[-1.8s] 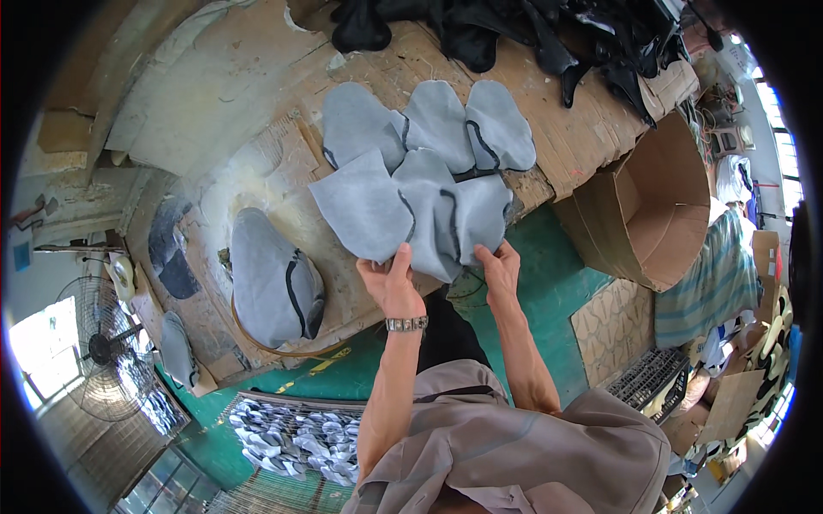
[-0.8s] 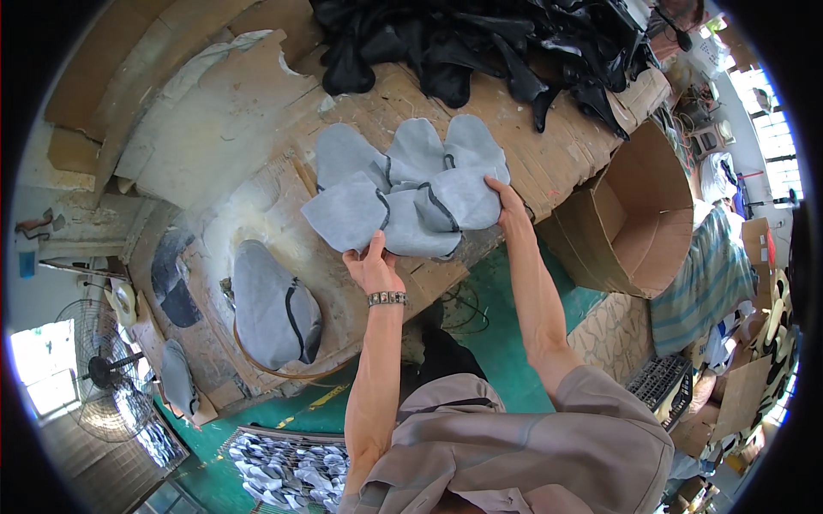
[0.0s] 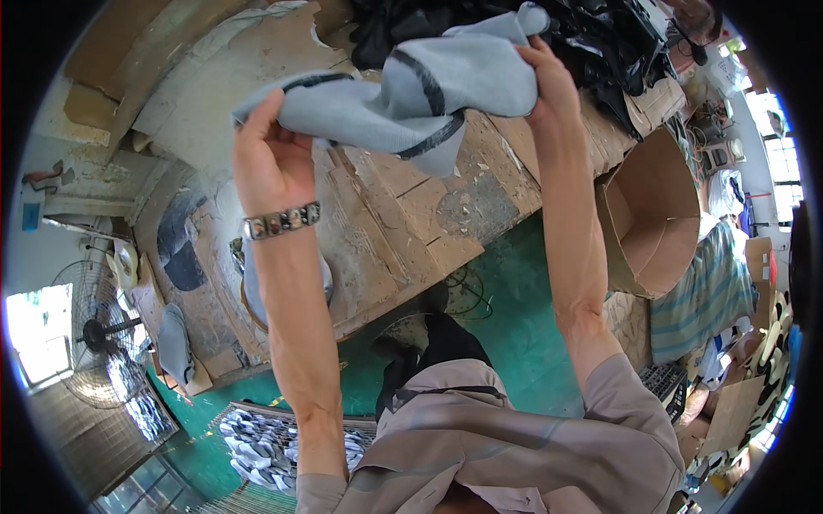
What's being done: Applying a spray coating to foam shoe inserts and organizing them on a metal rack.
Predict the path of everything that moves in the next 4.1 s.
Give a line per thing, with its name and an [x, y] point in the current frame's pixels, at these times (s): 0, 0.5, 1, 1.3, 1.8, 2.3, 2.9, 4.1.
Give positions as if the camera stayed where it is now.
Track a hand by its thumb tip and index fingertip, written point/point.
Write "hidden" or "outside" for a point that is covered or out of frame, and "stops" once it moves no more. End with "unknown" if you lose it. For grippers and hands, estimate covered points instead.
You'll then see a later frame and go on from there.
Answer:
bunch of gray foam pieces: [405, 96] [156, 225] [176, 445] [226, 476] [307, 500] [321, 511] [341, 462] [345, 462]
left hand: [272, 95]/[264, 97] [68, 367]/[65, 355] outside outside outside outside [345, 461]/[361, 455] [358, 488]/[358, 476]
right hand: [509, 45]/[514, 26] outside [129, 434]/[113, 414] [186, 489]/[177, 479] outside outside [299, 469]/[291, 461] [352, 457]/[359, 457]

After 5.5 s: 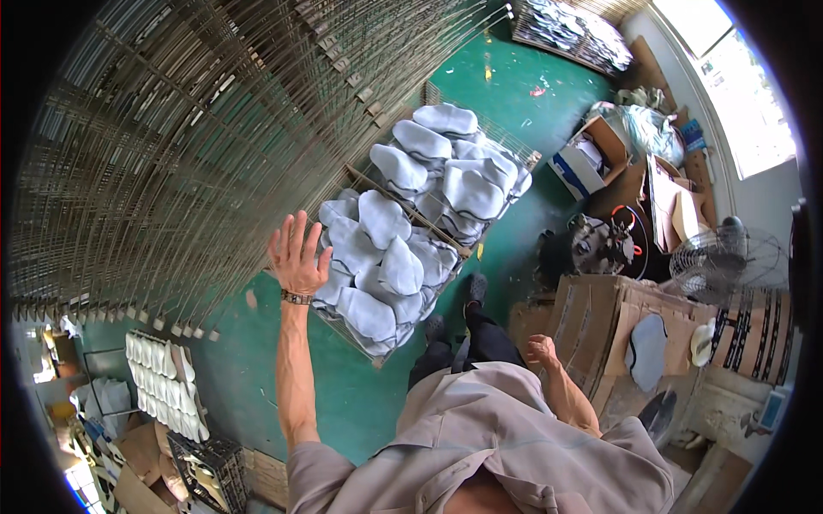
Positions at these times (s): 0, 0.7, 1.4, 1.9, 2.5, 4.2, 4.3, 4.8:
metal spray gun with hose: hidden [598, 476] [598, 476] [601, 476] [618, 493] outside outside outside
left hand: [329, 245]/[317, 223] [436, 342]/[429, 331] [460, 340]/[457, 335] [479, 342]/[473, 334] [469, 353]/[467, 348] [501, 417]/[499, 413] [503, 412]/[501, 408] [489, 427]/[489, 424]
right hand: [532, 342]/[531, 338] [528, 402]/[530, 394] [584, 454]/[586, 454] [592, 470]/[594, 475] [604, 495]/[610, 499] outside outside outside

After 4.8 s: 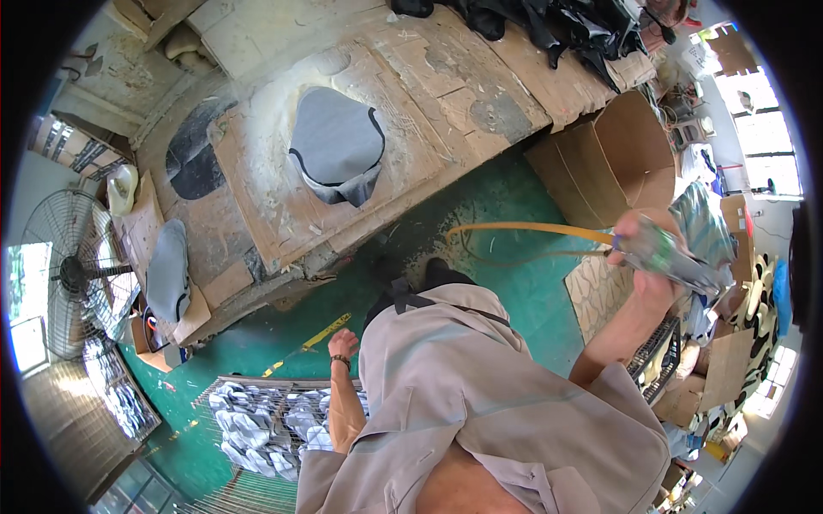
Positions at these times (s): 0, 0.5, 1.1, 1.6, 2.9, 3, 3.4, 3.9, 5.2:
metal spray gun with hose: [669, 257] [606, 247] [620, 224] [503, 291] [468, 438] [503, 413] [591, 332] [625, 241] [626, 252]
left hand: [349, 331]/[349, 328] [360, 346]/[358, 345] [364, 353]/[363, 352] [353, 363]/[353, 361] [348, 362]/[349, 360] [352, 360]/[352, 357] [361, 346]/[360, 345] [370, 348]/[368, 347] [355, 289]/[351, 284]
right hand: [648, 261]/[643, 220] [601, 271]/[597, 223] [609, 252]/[608, 195] [519, 300]/[499, 232] [508, 430]/[475, 393] [530, 411]/[505, 370] [585, 341]/[588, 299] [610, 264]/[612, 217] [621, 270]/[606, 224]

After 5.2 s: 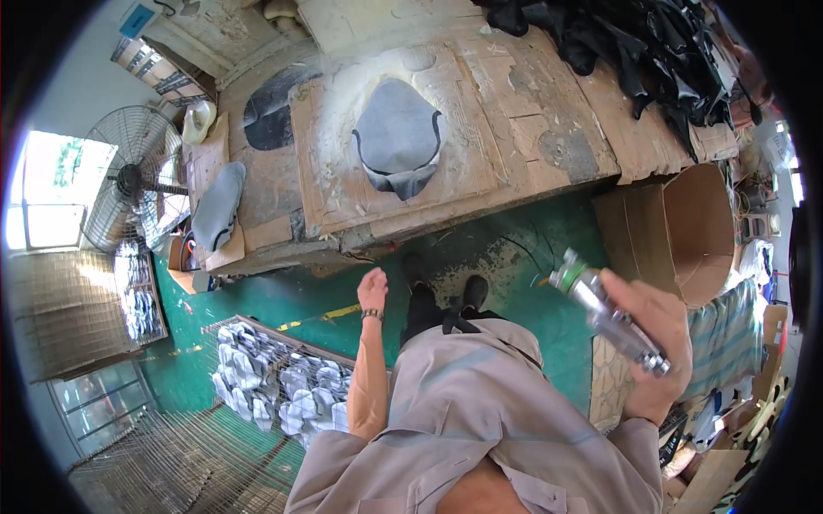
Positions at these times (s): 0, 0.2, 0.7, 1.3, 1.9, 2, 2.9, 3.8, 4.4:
metal spray gun with hose: [611, 315] [637, 320] [624, 305] [611, 293] [620, 312] [625, 305] [523, 332] [316, 410] [414, 447]
gray foam piece with black trim: [397, 126] [397, 126] [398, 124] [523, 40] [526, 140] stops
left hand: [381, 276]/[380, 270] [370, 206]/[359, 198] [369, 159]/[366, 154] [482, 43]/[479, 35] [490, 206]/[493, 195] [460, 234]/[460, 226] [373, 324]/[374, 322] [359, 337]/[361, 334] [360, 337]/[362, 335]
right hand: [609, 336]/[606, 280] [649, 334]/[650, 279] [627, 326]/[630, 274] [601, 312]/[622, 265] [621, 353]/[625, 280] [626, 353]/[629, 275] [522, 375]/[535, 281] [336, 433]/[296, 373] [428, 465]/[419, 419]

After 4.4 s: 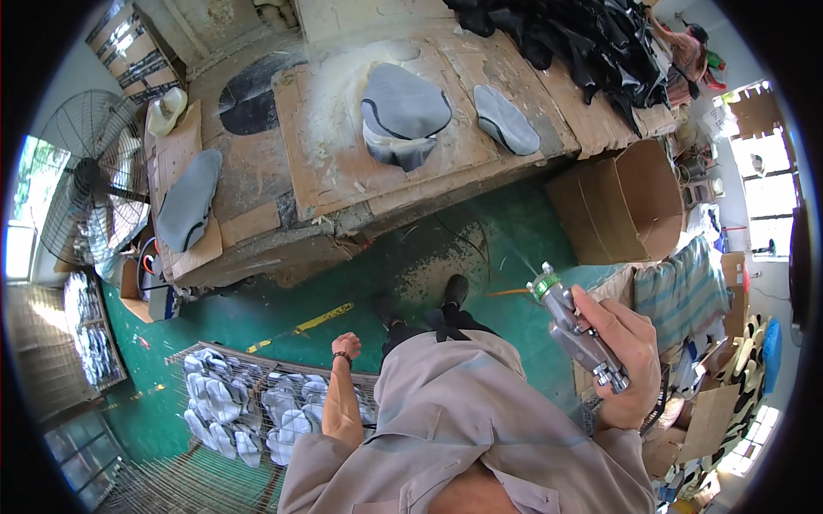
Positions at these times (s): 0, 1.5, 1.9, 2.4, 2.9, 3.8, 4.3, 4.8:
metal spray gun with hose: [577, 329] [627, 166] [636, 186] [645, 215] [626, 256] [660, 240] [658, 207] [598, 222]
gray foam piece with black trim: [405, 102] [405, 102] [405, 102] [403, 101] [483, 40] [536, 113] stops
left hand: [354, 334]/[355, 332] [390, 283]/[388, 282] [375, 199]/[370, 195] [386, 133]/[384, 123] [478, 13]/[475, 7] [397, 273]/[387, 272] [393, 333]/[392, 332] [367, 316]/[367, 314]
right hand: [587, 351]/[588, 281] [634, 178]/[622, 136] [645, 205]/[629, 160] [652, 236]/[644, 188] [624, 275]/[631, 234] [666, 264]/[657, 217] [670, 236]/[650, 182] [617, 251]/[597, 169]

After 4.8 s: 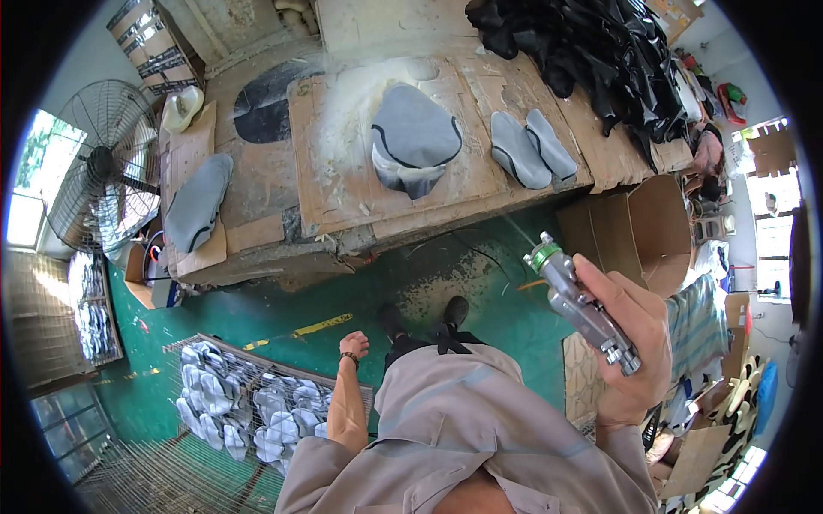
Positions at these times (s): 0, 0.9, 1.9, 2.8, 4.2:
metal spray gun with hose: [583, 305] [591, 349] [652, 265] [660, 278] [625, 253]
gray foam piece with black trim: [417, 126] [417, 126] [417, 126] [417, 126] [569, 48]
left hand: [362, 333]/[363, 331] [361, 335]/[360, 334] [393, 337]/[392, 336] [388, 221]/[378, 210] [505, 49]/[502, 42]
right hand: [597, 334]/[591, 249] [599, 367]/[596, 313] [658, 285]/[650, 237] [670, 300]/[653, 253] [623, 272]/[629, 230]

